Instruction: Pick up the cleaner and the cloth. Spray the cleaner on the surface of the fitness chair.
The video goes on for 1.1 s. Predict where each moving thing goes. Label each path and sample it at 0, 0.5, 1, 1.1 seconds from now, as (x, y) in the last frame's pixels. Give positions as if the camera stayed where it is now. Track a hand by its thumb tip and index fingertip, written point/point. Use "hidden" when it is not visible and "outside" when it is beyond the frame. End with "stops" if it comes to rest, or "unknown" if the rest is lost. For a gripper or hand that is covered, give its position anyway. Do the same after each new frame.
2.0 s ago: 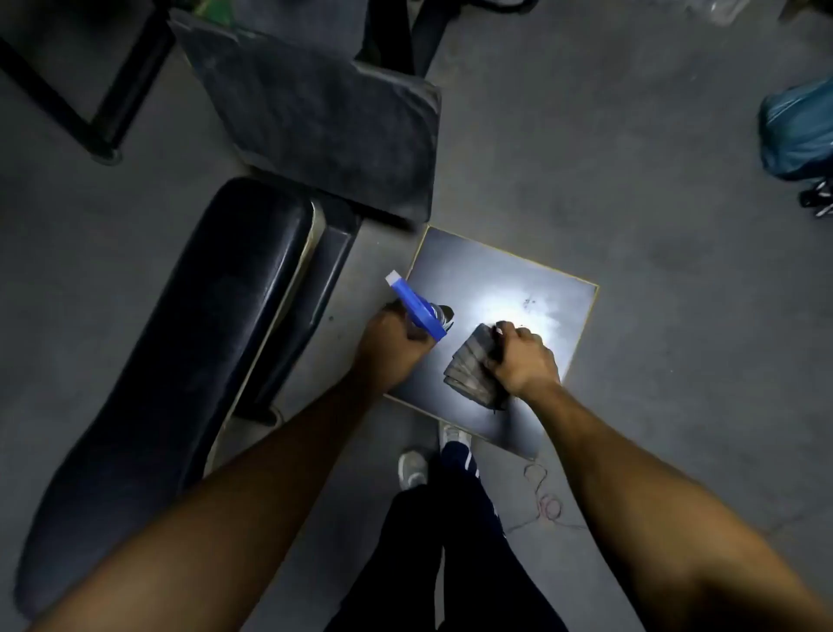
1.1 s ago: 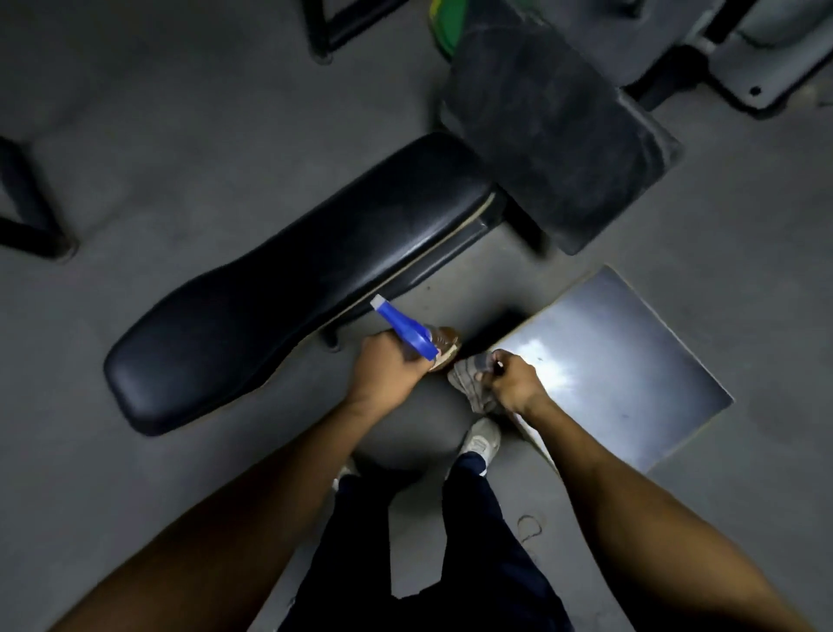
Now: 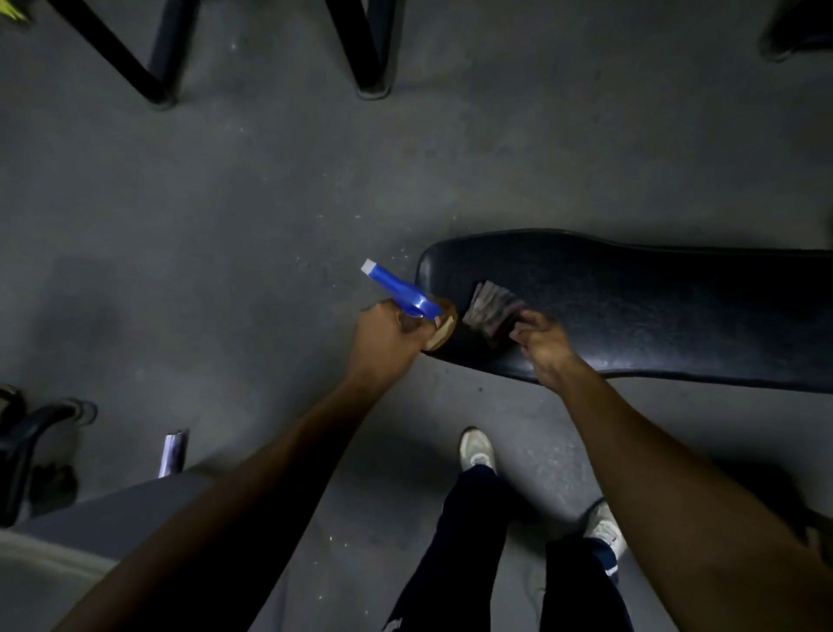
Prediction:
spray bottle with blue nozzle: (424, 311) (495, 323) outside outside
folded plaid cloth: (492, 310) (513, 318) stops
left hand: (434, 322)/(421, 328) (509, 342)/(491, 338) outside outside
right hand: (514, 339)/(515, 320) (546, 360)/(550, 332) outside outside

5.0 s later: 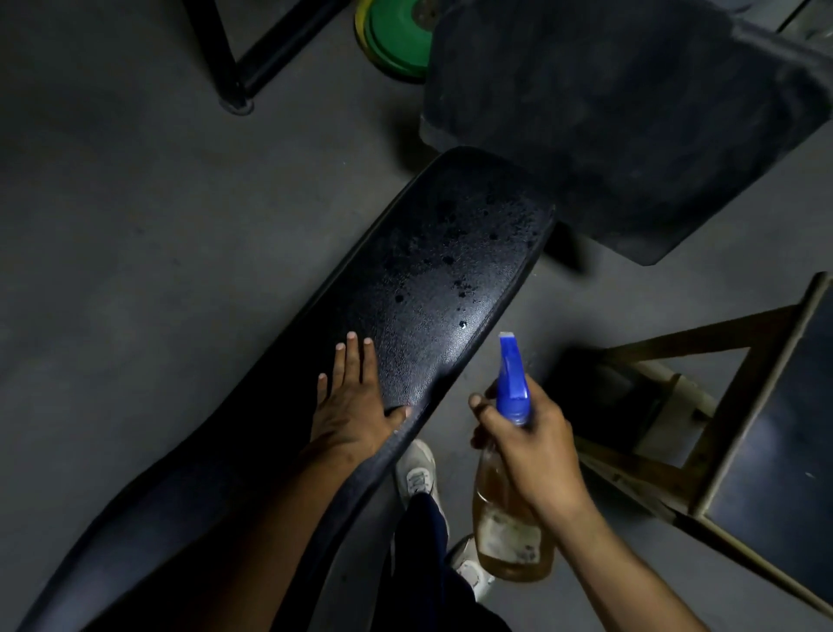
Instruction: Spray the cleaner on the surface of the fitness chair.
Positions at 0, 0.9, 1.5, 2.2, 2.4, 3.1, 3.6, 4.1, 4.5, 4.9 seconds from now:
spray bottle with blue nozzle: (512, 464) (409, 532) (465, 570) (376, 613) (345, 607) (305, 576) outside (91, 617) (126, 574) (156, 542)
left hand: (411, 405)/(363, 336) (361, 449)/(309, 386) (364, 447)/(311, 386) (348, 453)/(307, 391) (328, 464)/(287, 405) (313, 480)/(275, 414) (287, 536)/(231, 489) outside/(128, 607) outside outside
right hand: (469, 399)/(493, 408) (368, 469)/(394, 462) (431, 479)/(453, 487) (345, 535)/(368, 523) (324, 520)/(346, 520) (301, 502)/(339, 489) (196, 572)/(228, 515) (109, 585)/(133, 531) (188, 573)/(171, 508) (235, 566)/(230, 465)

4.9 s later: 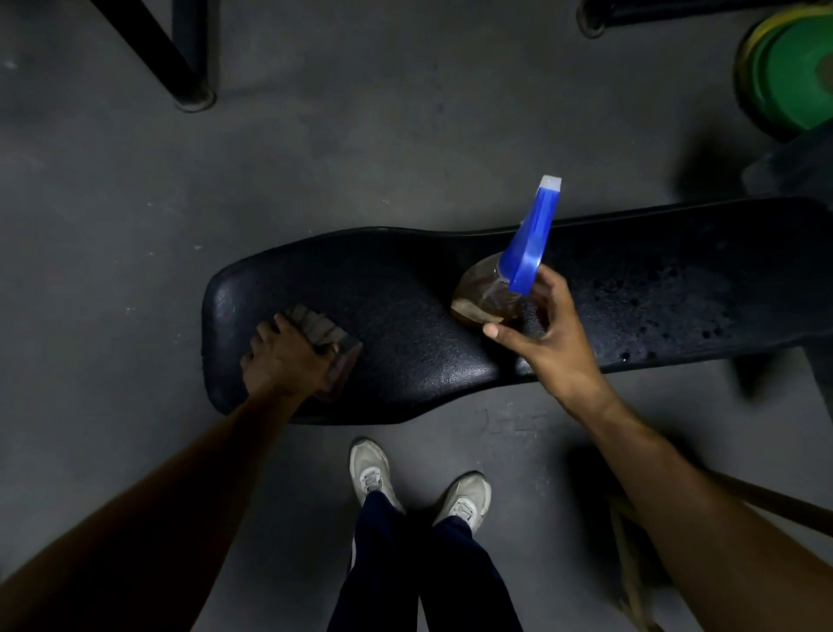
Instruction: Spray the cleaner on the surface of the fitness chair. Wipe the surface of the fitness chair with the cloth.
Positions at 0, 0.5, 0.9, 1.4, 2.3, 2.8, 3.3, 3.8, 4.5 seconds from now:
folded plaid cloth: (319, 349) (399, 378) (520, 417) (693, 397) (825, 312) (821, 292) (798, 292) (791, 255) (821, 252)
left hand: (336, 343)/(277, 320) (410, 381)/(395, 362) (548, 416)/(535, 396) (705, 384)/(706, 368) outside (824, 223)/(814, 198) (771, 236)/(741, 185) stops
right hand: (486, 332)/(524, 270) (495, 393)/(525, 348) (545, 409)/(536, 412) (729, 422)/(751, 400) outside outside (812, 286)/outside (799, 254)/(827, 229) (825, 249)/outside

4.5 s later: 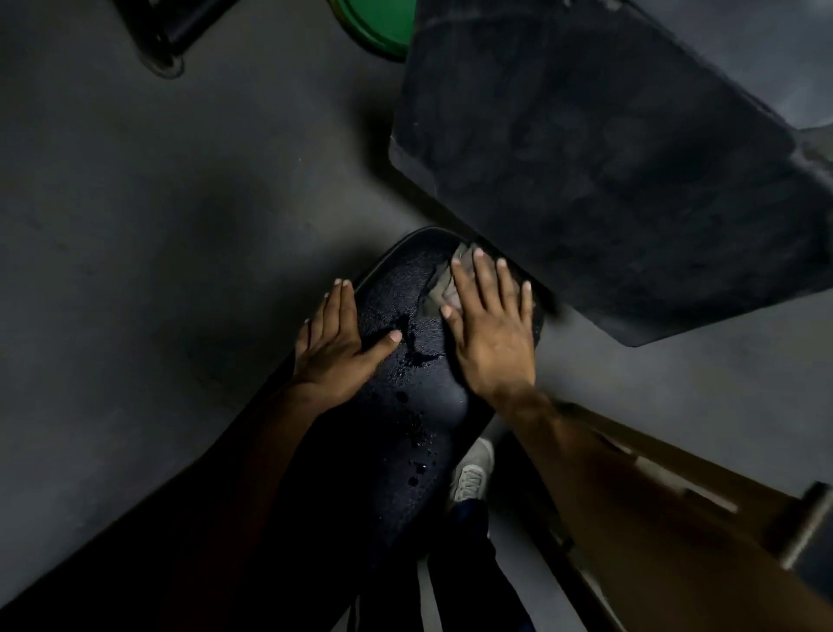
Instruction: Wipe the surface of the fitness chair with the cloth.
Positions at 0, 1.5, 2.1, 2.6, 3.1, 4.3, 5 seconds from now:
folded plaid cloth: (463, 283) (371, 313) (377, 303) (418, 372) (380, 407) (397, 362) (357, 403)
left hand: (396, 330)/(342, 279) (348, 342)/(322, 308) (325, 307)/(326, 303) (338, 333)/(322, 317) (339, 339)/(319, 317) (290, 409)/(272, 369) (252, 459)/(225, 423)
right hand: (452, 304)/(464, 260) (361, 349)/(347, 306) (355, 325)/(351, 281) (409, 397)/(406, 350) (363, 443)/(357, 390) (392, 386)/(384, 339) (365, 437)/(336, 397)

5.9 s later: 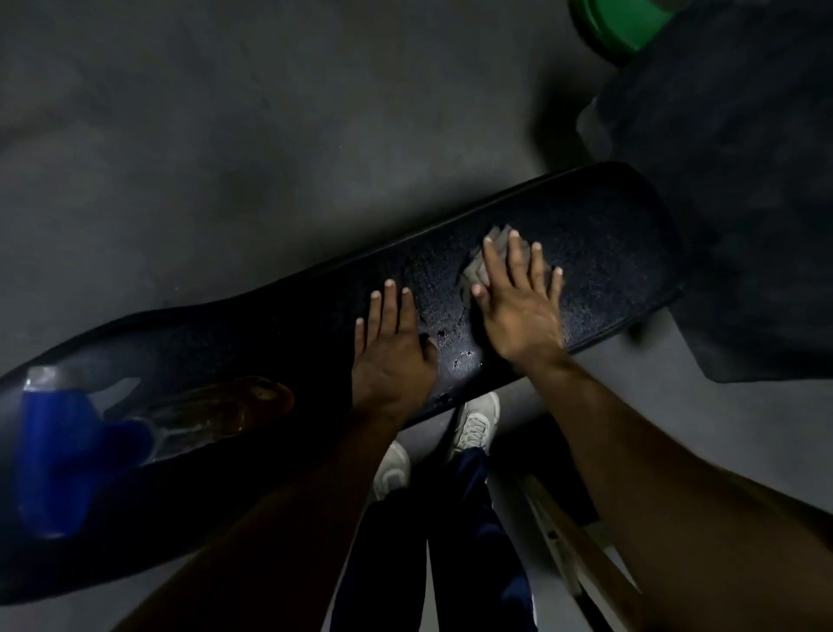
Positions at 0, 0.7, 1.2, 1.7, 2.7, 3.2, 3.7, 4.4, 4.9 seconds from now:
folded plaid cloth: (497, 265) (527, 312) (537, 259) (429, 242) (390, 312) (454, 344) (438, 377) (345, 330) (374, 385)
left hand: (425, 338)/(402, 288) (425, 365)/(408, 310) (419, 340)/(395, 288) (389, 325)/(365, 282) (369, 382)/(340, 340) (379, 391)/(353, 349) (361, 424)/(336, 374) (354, 447)/(321, 398) (364, 484)/(331, 423)
right hand: (480, 284)/(492, 240) (506, 331)/(518, 289) (523, 269)/(535, 235) (407, 261)/(396, 226) (374, 341)/(357, 300) (447, 368)/(441, 324) (438, 403)/(420, 358) (339, 361)/(314, 326) (371, 409)/(347, 370)

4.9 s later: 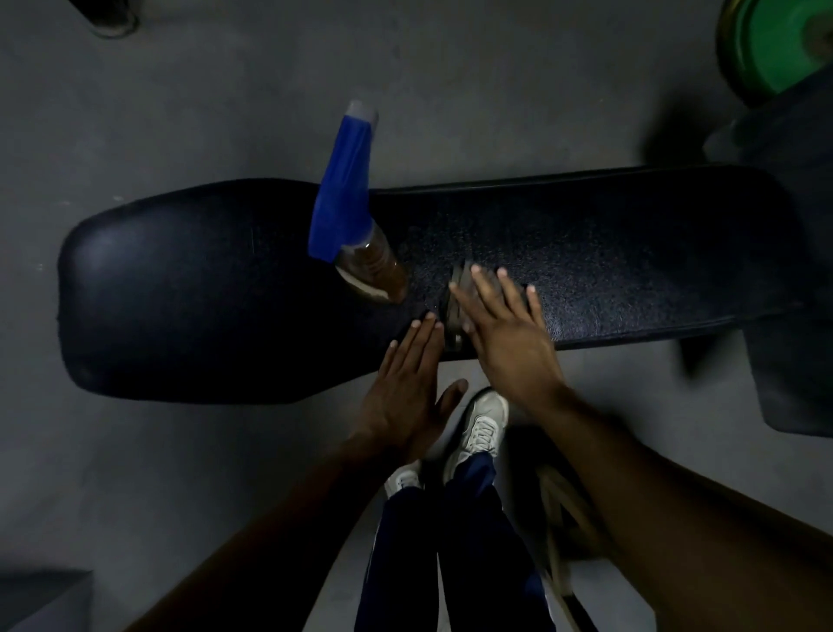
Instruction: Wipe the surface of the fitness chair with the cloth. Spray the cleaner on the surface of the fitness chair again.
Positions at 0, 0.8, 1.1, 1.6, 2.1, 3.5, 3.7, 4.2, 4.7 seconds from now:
spray bottle with blue nozzle: (358, 235) (358, 235) (358, 235) (358, 235) (358, 235) (468, 432) (489, 459) (466, 529) (396, 554)
folded plaid cloth: (478, 305) (564, 319) (617, 265) (619, 277) stops
left hand: (463, 379)/(437, 322) (482, 389)/(455, 326) (523, 364)/(498, 302) (509, 374)/(486, 313) (410, 384)/(382, 322) (478, 460)/(464, 431) (454, 474)/(427, 426) (361, 443)/(331, 398) (289, 417)/(246, 362)
right hand: (471, 325)/(460, 282) (609, 359)/(554, 307) (608, 299)/(601, 252) (553, 353)/(551, 309) (382, 300)/(414, 208) (425, 398)/(432, 361) (447, 407)/(452, 389) (418, 459)/(427, 449) (365, 475)/(386, 457)

